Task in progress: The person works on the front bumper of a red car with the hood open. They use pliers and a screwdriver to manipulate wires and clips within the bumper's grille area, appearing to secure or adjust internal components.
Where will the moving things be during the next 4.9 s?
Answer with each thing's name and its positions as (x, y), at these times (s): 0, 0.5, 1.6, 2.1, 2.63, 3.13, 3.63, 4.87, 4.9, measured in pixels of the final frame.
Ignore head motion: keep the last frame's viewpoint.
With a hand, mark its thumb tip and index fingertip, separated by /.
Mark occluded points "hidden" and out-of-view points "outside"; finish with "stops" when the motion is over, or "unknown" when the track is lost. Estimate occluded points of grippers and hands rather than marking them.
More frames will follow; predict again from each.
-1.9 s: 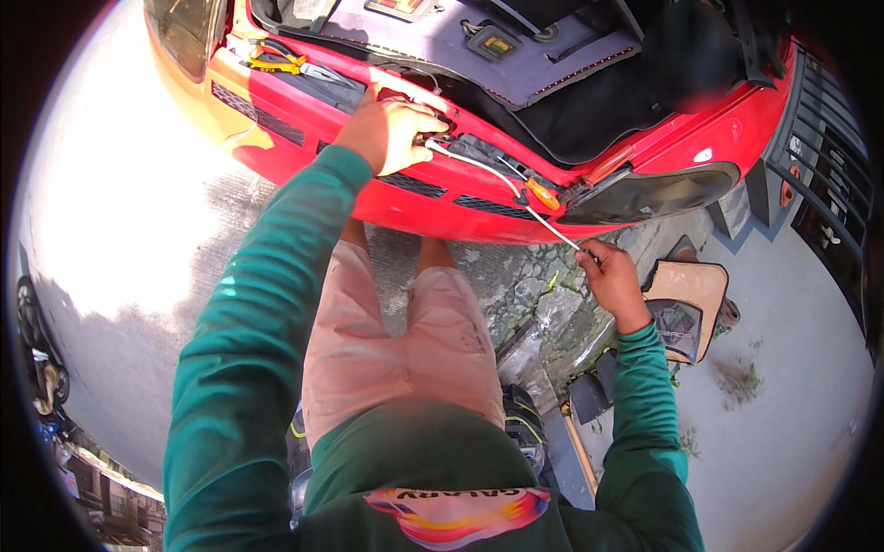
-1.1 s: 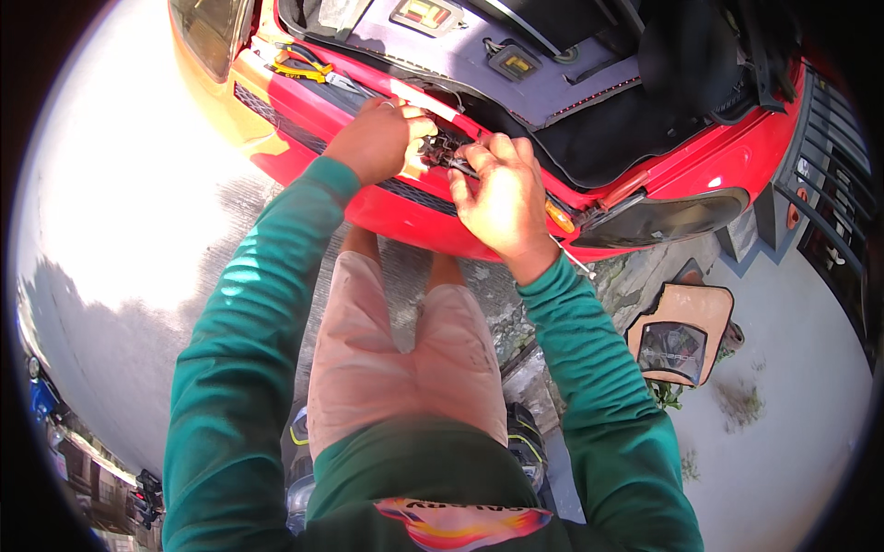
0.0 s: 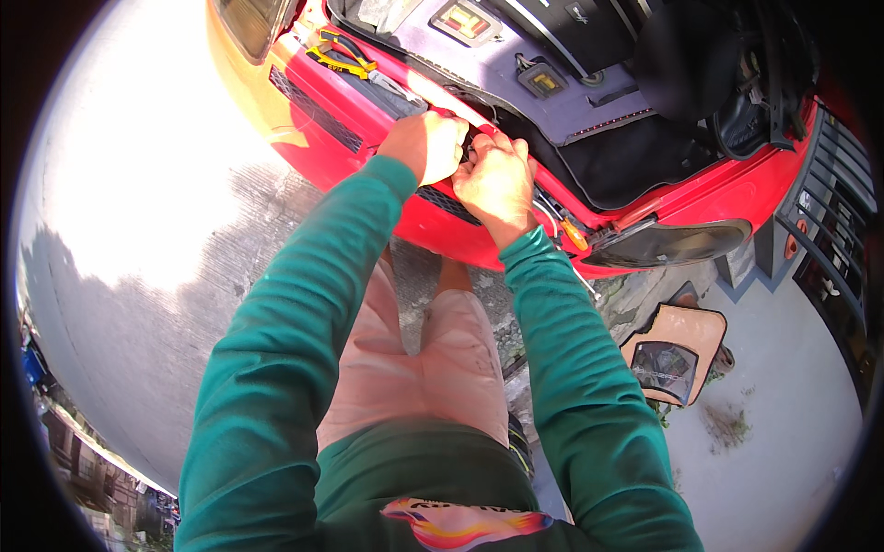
yellow and black needle-nose pliers: (365, 70) (365, 70) (365, 70) (360, 70) (370, 143) (563, 213) (532, 152) (502, 156) (502, 155)
white zip-tie pull cord: (558, 239) (515, 173) (558, 235) stops
thin black zip tie: hidden (446, 138) (373, 179) hidden hidden hidden (458, 150) (493, 147) (493, 146)
left hand: (456, 141)/(454, 139) (444, 152)/(446, 147) (390, 201)/(388, 152) (336, 78)/(351, 53) (361, 177)/(360, 152) (432, 148)/(442, 127) (442, 159)/(439, 154) (457, 153)/(456, 150) (456, 153)/(455, 149)
right hand: (467, 166)/(477, 153) (510, 183)/(506, 154) (373, 195)/(361, 161) (415, 244)/(431, 193) (427, 247)/(434, 202) (576, 232)/(563, 184) (552, 152)/(543, 127) (517, 151)/(511, 133) (517, 150)/(511, 133)

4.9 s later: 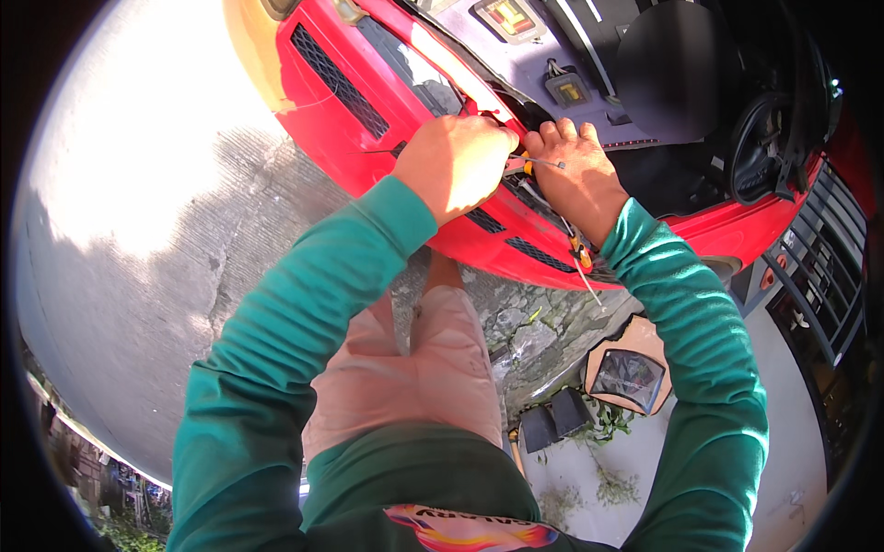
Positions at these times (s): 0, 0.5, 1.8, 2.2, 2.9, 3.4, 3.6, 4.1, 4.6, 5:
yellow and black needle-nose pliers: (528, 164) (527, 160) (623, 245) (639, 300) (624, 282) (554, 252) (556, 237) (555, 217) stops
white zip-tie pull cord: (575, 251) (575, 251) (575, 251) (575, 251) (575, 251) (575, 251) (575, 251) (575, 251) (599, 234) (597, 251)
thin black zip tie: (532, 159) (515, 146) (246, 214) (226, 212) (402, 225) (495, 237) hidden hidden hidden hidden
left hand: (492, 159)/(491, 154) (484, 147)/(482, 142) (245, 224)/(243, 226) (222, 239)/(219, 213) (374, 236)/(410, 211) (522, 272)/(529, 265) (526, 270)/(529, 264) (536, 240)/(543, 229) (554, 236)/(566, 224) (561, 239)/(567, 231)
right hand: (546, 163)/(541, 144) (546, 161)/(541, 149) (610, 258)/(621, 239) (618, 301)/(626, 305) (610, 289)/(633, 276) (552, 271)/(571, 252) (560, 253)/(574, 232) (560, 254)/(580, 229) (592, 272)/(595, 262) (596, 280)/(593, 275)

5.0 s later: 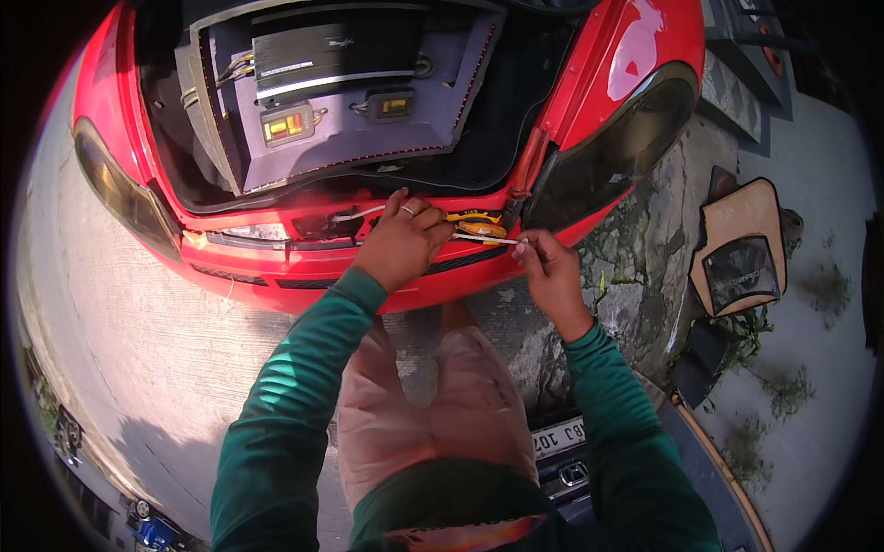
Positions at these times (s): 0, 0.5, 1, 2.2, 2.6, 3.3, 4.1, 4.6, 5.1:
metal hood latch: (326, 225) (326, 225) (326, 225) (324, 237) (332, 229) (339, 229) (342, 233) stops
white zip-tie pull cord: (453, 233) (444, 231) (411, 231) (404, 271) (417, 230) (419, 218) (387, 210) (400, 230) (409, 203)
left hand: (443, 242)/(449, 229) (439, 237)/(445, 225) (422, 233)/(422, 192) (330, 260)/(332, 243) (345, 255)/(341, 237) (342, 254)/(342, 234) (344, 248)/(339, 224) (355, 244)/(349, 224) (341, 244)/(348, 219)
right hand: (522, 244)/(519, 240) (523, 234)/(520, 234) (519, 245)/(521, 245) (457, 277)/(440, 263) (471, 220)/(454, 215) (458, 189)/(434, 183) (390, 192)/(366, 174) (405, 208)/(401, 207) (426, 200)/(422, 191)

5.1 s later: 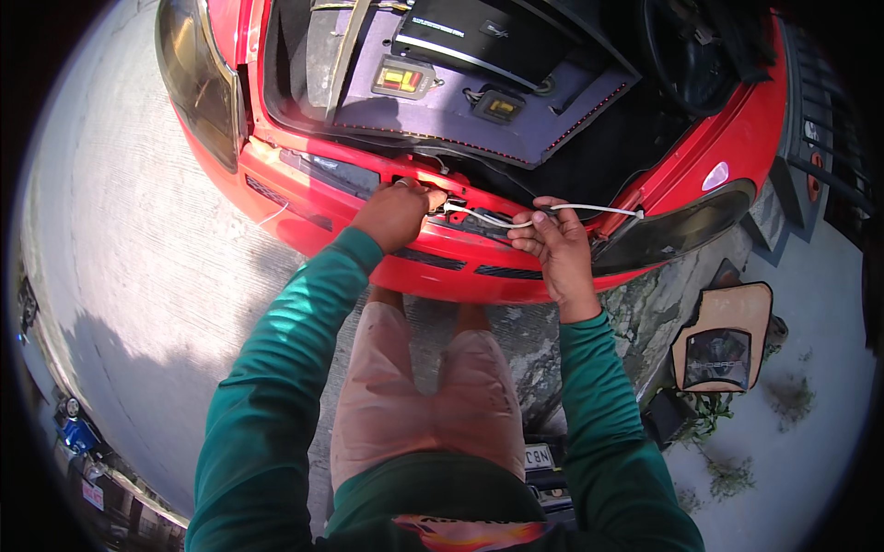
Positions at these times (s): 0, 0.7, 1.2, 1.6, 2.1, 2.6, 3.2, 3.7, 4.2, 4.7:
metal hood latch: (434, 204) (436, 217) (440, 216) (439, 220) (432, 221) (425, 220) (444, 214) (450, 232) (445, 236) (443, 236)
white zip-tie pull cord: (543, 213) (550, 261) (555, 202) (555, 202) (555, 202) (530, 226) (536, 252) stops
left hand: (421, 216)/(435, 195) (427, 242)/(446, 223) (428, 243)/(442, 219) (422, 203)/(417, 196) (435, 206)/(432, 205) (432, 207)/(431, 196) (433, 212)/(434, 192) (441, 227)/(442, 199) (435, 230)/(438, 212) (436, 227)/(437, 214)
right hand: (539, 213)/(534, 202) (536, 269)/(534, 250) (443, 238)/(453, 217) (444, 221)/(451, 215) (444, 234)/(453, 223) (533, 224)/(531, 218) (536, 282)/(547, 258) (464, 169)/(454, 165) (457, 180)/(459, 175) (448, 185)/(453, 178)

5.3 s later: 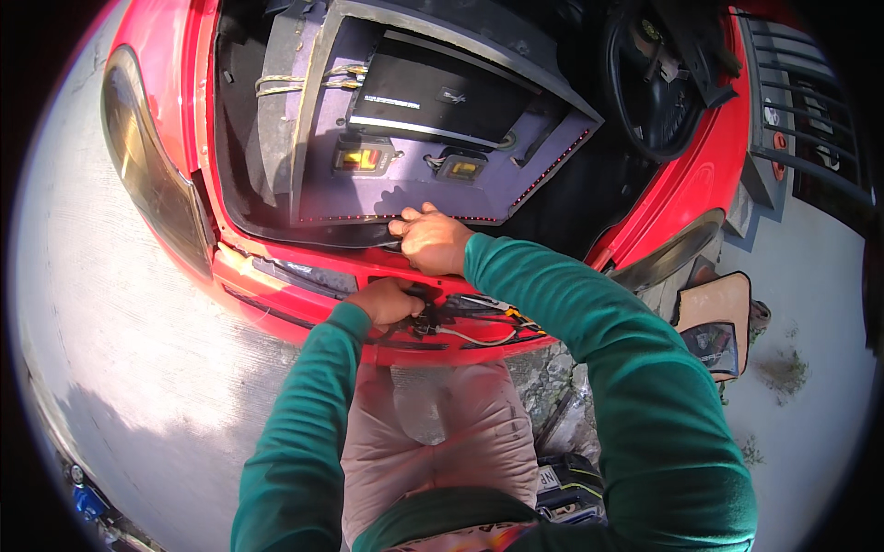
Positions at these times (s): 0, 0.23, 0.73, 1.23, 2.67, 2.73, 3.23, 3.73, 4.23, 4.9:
yellow and black needle-nose pliers: (512, 315) (511, 311) (507, 305) (497, 306) (459, 263) (454, 262) (430, 259) (419, 252) (440, 247) (443, 235)
metal hood latch: (423, 317) (415, 312) (411, 316) (398, 313) (401, 331) (400, 332) (413, 332) (414, 331) (413, 333) (408, 322)
left hand: (417, 312)/(414, 301) (413, 307)/(408, 302) (404, 313)/(407, 298) (400, 314)/(403, 290) (390, 327)/(402, 298) (392, 327)/(405, 297) (407, 323)/(405, 301) (413, 322)/(411, 301) (416, 315)/(418, 303) (402, 316)/(405, 297)
right hand: (417, 261)/(411, 256) (425, 258)/(420, 254) (516, 314)/(521, 299) (515, 315)/(507, 293) (471, 279)/(466, 266) (468, 277)/(464, 267) (453, 272)/(457, 267) (446, 247)/(442, 245) (463, 249)/(460, 247) (466, 234)/(467, 226)

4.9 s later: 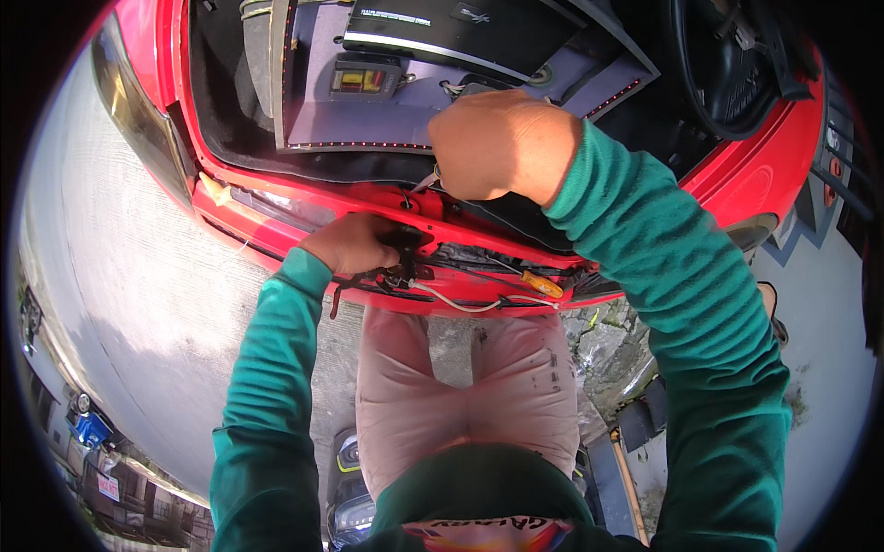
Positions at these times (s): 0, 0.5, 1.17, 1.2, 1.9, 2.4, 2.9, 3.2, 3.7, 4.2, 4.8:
yellow and black needle-nose pliers: (437, 174) (534, 217) (584, 253) (586, 254) (487, 214) (443, 215) (376, 205) (358, 191) (357, 194) (368, 196) (364, 199)
metal hood latch: (398, 268) (351, 285) (325, 257) (325, 258) hidden hidden (359, 231) (327, 220) (328, 205) (339, 205) (335, 207)
white zip-tie pull cord: (503, 301) (503, 301) (503, 301) (503, 301) (472, 228) (446, 241) hidden hidden hidden hidden hidden
left hand: (391, 261)/(401, 239) (330, 287)/(355, 253) (301, 258)/(308, 226) (302, 258)/(308, 229) (314, 248)/(322, 235) (314, 224)/(326, 220) (315, 210)/(323, 205) (272, 203)/(271, 186) (261, 242)/(257, 235) (263, 234)/(262, 234) (269, 229)/(261, 228)
right hand: (469, 176)/(473, 166) (549, 237)/(542, 211) (589, 266)/(582, 245) (587, 268)/(581, 247) (486, 262)/(479, 225) (441, 267)/(436, 222) (377, 238)/(373, 218) (366, 223)/(361, 206) (364, 228)/(360, 214) (372, 232)/(371, 214) (368, 234)/(369, 214)

